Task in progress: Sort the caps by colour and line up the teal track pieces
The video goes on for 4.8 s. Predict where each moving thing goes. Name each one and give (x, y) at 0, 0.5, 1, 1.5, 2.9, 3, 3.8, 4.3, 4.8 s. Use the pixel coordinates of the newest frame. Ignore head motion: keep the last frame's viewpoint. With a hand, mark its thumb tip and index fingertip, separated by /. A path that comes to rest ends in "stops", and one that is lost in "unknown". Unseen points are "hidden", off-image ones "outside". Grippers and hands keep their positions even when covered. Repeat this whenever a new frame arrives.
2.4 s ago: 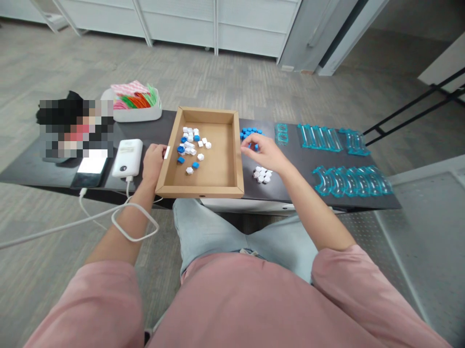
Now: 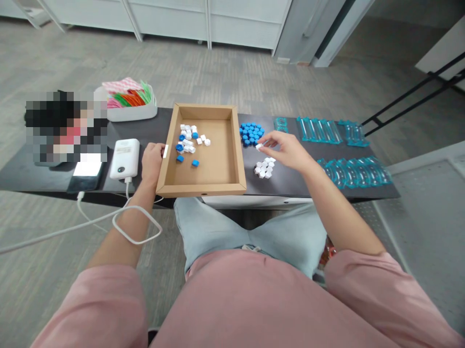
white cap: (259, 146) (255, 158) (255, 158) (255, 158) (255, 158) (255, 158) (255, 158) (262, 157) (258, 156)
white cap: (207, 142) (207, 142) (206, 140) (248, 125) (268, 143) (278, 146) (269, 161) hidden hidden
right hand: (254, 149)/(257, 147) (255, 148)/(257, 149) (205, 142)/(206, 139) (244, 129)/(244, 126) (265, 141)/(262, 139) (274, 144)/(272, 141) (256, 181)/(263, 153) (248, 171)/(251, 150) (199, 141)/(196, 139)

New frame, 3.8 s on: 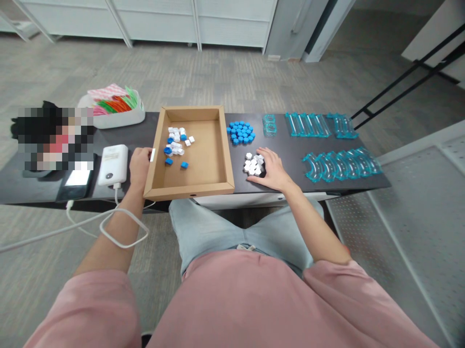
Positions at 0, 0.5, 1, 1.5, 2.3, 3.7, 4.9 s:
white cap: (187, 142) (187, 142) (189, 142) (231, 129) hidden hidden hidden
white cap: (181, 152) (181, 152) (181, 152) (181, 152) (181, 152) (268, 159) (267, 158)
white cap: (192, 139) (192, 139) (192, 139) (192, 139) (192, 139) (192, 139) (248, 129)
right hand: (248, 179)/(253, 151) (239, 170)/(241, 148) (188, 143)/(186, 141) (227, 133)/(229, 130) (242, 152)/(237, 143) (268, 166)/(271, 159) (243, 137)/(248, 127)

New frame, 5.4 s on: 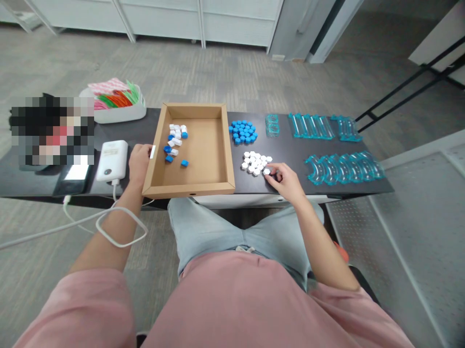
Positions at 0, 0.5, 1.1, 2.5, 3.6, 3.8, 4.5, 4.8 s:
white cap: (178, 142) (178, 142) (187, 139) (269, 159) (269, 159) (269, 159) hidden hidden
white cap: (174, 152) (174, 152) (174, 152) (185, 152) (273, 165) (271, 164) hidden hidden
right hand: (265, 176)/(263, 168) (232, 159)/(227, 152) (187, 143)/(184, 141) (190, 154)/(184, 152) (270, 165)/(275, 165) (269, 166)/(274, 166) (241, 173)/(247, 149) (237, 172)/(238, 154)

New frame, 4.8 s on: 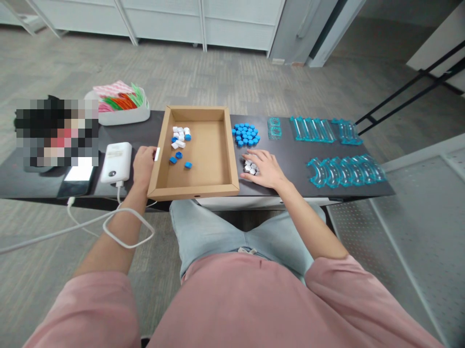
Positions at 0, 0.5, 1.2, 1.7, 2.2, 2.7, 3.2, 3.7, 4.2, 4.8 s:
white cap: (181, 137) (181, 137) (197, 134) (281, 164) (275, 167) stops
white cap: (182, 145) (182, 145) (182, 145) (182, 145) (182, 145) (178, 145) (225, 130) (272, 160) stops
right hand: (240, 174)/(241, 156) (223, 158)/(220, 152) (198, 139)/(193, 133) (279, 167)/(279, 159) (276, 157)/(269, 145) (185, 148)/(177, 145) (224, 135)/(224, 130) (276, 164)/(271, 157) (218, 147)/(210, 146) (178, 151)/(177, 151)

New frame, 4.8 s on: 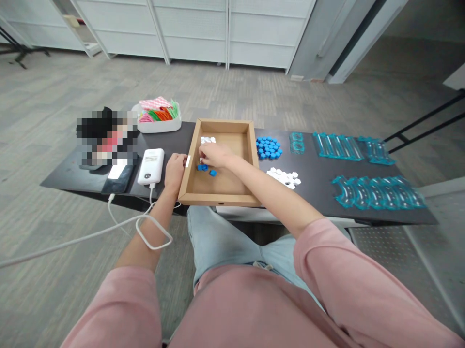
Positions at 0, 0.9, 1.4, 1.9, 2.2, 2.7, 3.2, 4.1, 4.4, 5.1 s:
white cap: (202, 159) (207, 154) (292, 167) (288, 171) stops
blue cap: (214, 146) (214, 146) (214, 146) (214, 146) (214, 146) (216, 144) (284, 141) hidden hidden hidden
white cap: hidden hidden hidden hidden hidden hidden (212, 138) (212, 138) (212, 143) (281, 139)
right hand: (203, 159)/(202, 159) (212, 160)/(205, 159) (288, 169)/(291, 166) (287, 162)/(289, 163) (234, 149)/(234, 148) (218, 147)/(213, 143) (283, 144)/(283, 142) (220, 140)/(216, 138) (216, 150)/(211, 149) (282, 141)/(279, 138)

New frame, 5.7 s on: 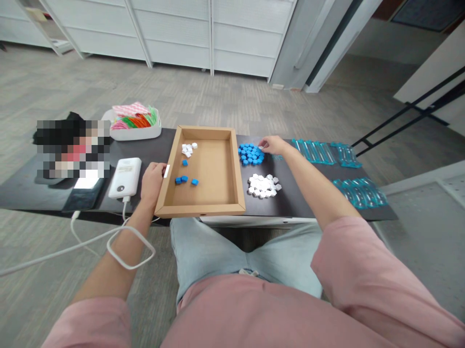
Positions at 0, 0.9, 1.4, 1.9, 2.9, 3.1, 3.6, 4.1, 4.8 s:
white cap: (261, 147) (281, 183) stops
blue cap: (195, 182) (195, 182) (195, 182) (215, 172) (263, 159) stops
blue cap: (184, 179) (184, 179) (184, 179) (184, 179) (184, 179) (184, 179) (184, 179) (187, 182) (265, 159)
right hand: (263, 151)/(258, 149) (288, 185)/(287, 175) (206, 177)/(203, 173) (212, 177)/(213, 172) (261, 163)/(263, 155) (259, 165)/(261, 155) (228, 159)/(225, 154) (190, 184)/(183, 184) (266, 159)/(265, 158)

